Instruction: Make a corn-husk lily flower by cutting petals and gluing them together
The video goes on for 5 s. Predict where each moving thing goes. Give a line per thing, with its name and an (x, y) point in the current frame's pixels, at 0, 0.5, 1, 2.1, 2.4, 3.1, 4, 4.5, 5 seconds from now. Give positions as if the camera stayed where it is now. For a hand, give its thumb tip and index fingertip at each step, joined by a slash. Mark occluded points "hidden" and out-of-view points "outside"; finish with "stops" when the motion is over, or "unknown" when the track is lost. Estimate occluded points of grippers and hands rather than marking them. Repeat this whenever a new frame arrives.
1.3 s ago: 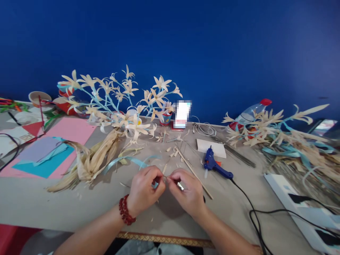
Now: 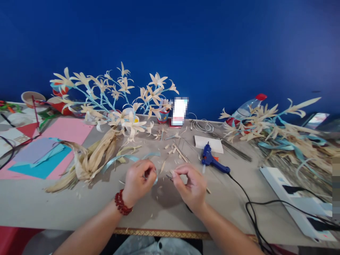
left hand: (155, 171)/(157, 175) (162, 176)/(162, 182) (161, 176)/(161, 182) (161, 175)/(161, 181) (160, 175)/(160, 181) (160, 175)/(159, 181) (161, 176)/(160, 183) (161, 175)/(158, 185) (165, 175)/(167, 177)
right hand: (173, 173)/(173, 178) (166, 175)/(166, 178) (168, 175)/(165, 173) (169, 175)/(168, 173) (172, 170)/(173, 174) (180, 165)/(179, 167) (170, 174)/(170, 178) (170, 179)/(166, 178) (169, 167)/(171, 173)

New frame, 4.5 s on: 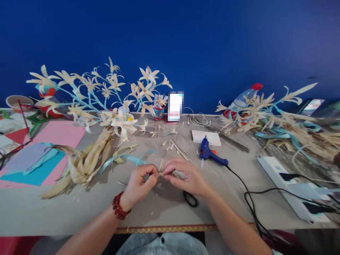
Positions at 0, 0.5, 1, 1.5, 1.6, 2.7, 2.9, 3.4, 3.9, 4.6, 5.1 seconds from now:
small corn-husk flower piece: (161, 169) (164, 170) (166, 174) (165, 171) (165, 170) (199, 147) (195, 147) hidden hidden hidden hidden
light blue ribbon: (131, 159) (131, 159) (131, 159) (131, 159) (131, 159) (144, 163) (141, 162) (143, 163) (143, 163) (142, 162) (130, 161)
pale green corn-husk leaf: (123, 150) (123, 150) (123, 150) (123, 150) (123, 150) (123, 150) (123, 150) (123, 150) (125, 151) (129, 158) (123, 160)
left hand: (158, 173)/(156, 183) (162, 173)/(164, 174) (162, 175)/(162, 178) (162, 172)/(163, 172) (162, 171)/(162, 174) (140, 172)/(138, 171) (132, 179)/(131, 183) (112, 150)/(114, 146) (123, 150)/(123, 150) (126, 160)/(134, 154) (116, 170)/(126, 159)
right hand: (167, 177)/(163, 176) (166, 165)/(169, 170) (170, 169)/(173, 171) (168, 167)/(170, 171) (168, 166)/(170, 171) (201, 141)/(197, 149) (197, 142)/(193, 150) (194, 143)/(192, 150) (191, 145)/(189, 151) (175, 159)/(174, 165) (168, 167)/(167, 169)

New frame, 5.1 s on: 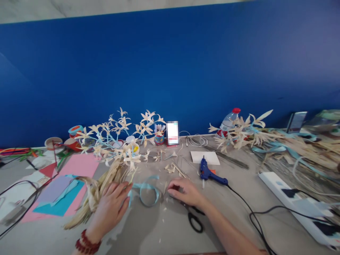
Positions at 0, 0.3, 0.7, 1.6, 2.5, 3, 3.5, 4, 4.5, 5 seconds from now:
pale green corn-husk leaf: (131, 186) (156, 185) (171, 175) (164, 189) (175, 175) (173, 181) (168, 189) stops
left hand: (126, 196)/(134, 185) (141, 204)/(153, 193) (162, 200)/(170, 189) (169, 191)/(166, 192) (171, 199)/(167, 204) (172, 199)/(173, 196) (168, 188)/(167, 193) stops
right hand: (169, 190)/(169, 192) (165, 198)/(163, 195) (169, 184)/(170, 182) (171, 186)/(172, 184) (174, 182)/(179, 182) (173, 188)/(175, 184) (171, 192)/(174, 192) stops

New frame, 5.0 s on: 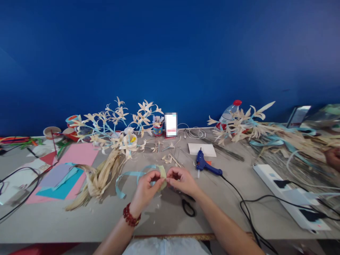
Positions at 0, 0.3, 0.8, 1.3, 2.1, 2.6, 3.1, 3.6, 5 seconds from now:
thin corn-husk strip: hidden hidden hidden (178, 170) (165, 172) (149, 179) (142, 182) (148, 184) (162, 193)
left hand: (164, 178)/(164, 181) (163, 179)/(163, 182) (163, 179)/(162, 183) (148, 174)/(149, 174) (169, 181)/(168, 181) (158, 183)/(156, 186) (149, 182)/(150, 194) (143, 177)/(143, 195) (147, 198)/(154, 182)
right hand: (166, 180)/(169, 181) (166, 181)/(169, 182) (165, 181)/(169, 181) (191, 170)/(192, 173) (171, 192)/(174, 192) (164, 191)/(165, 194) (162, 192)/(162, 193) (169, 189)/(168, 191) (168, 191)/(169, 194)

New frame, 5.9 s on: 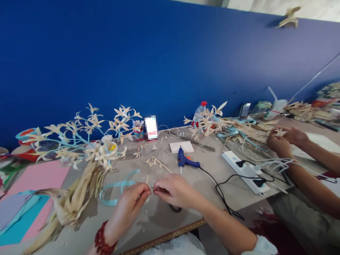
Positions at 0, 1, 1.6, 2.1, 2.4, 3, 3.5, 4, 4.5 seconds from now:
thin corn-husk strip: (151, 188) (153, 187) (158, 181) (149, 189) (147, 187) (149, 186) (147, 187) (145, 188) (141, 200)
left hand: (149, 193)/(150, 198) (141, 190)/(142, 195) (138, 191)/(138, 198) (142, 189)/(147, 187) (138, 189)/(143, 182) (139, 188)/(141, 187) (141, 187)/(142, 186) (141, 188)/(141, 188) (140, 197)/(143, 188)
right hand: (156, 193)/(155, 192) (157, 185)/(157, 187) (168, 170)/(167, 170) (155, 187)/(153, 190) (151, 188)/(152, 189) (149, 181)/(150, 185) (146, 192)/(142, 189) (146, 191)/(144, 191) (145, 188)/(149, 188)

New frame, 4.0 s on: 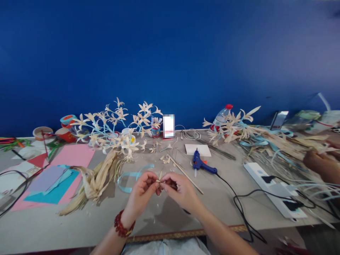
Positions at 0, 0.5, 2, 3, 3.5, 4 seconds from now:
thin corn-husk strip: (162, 182) (158, 192) (159, 186) stops
left hand: (159, 181)/(158, 182) (158, 189)/(160, 182) (160, 187)/(155, 196) (159, 189)/(160, 183) (160, 188)/(160, 182) (156, 183)/(155, 184)
right hand: (162, 185)/(160, 185) (163, 182)/(165, 183) (162, 187)/(161, 189) (163, 189)/(162, 192) (163, 190)/(161, 193) (164, 188)/(162, 190)

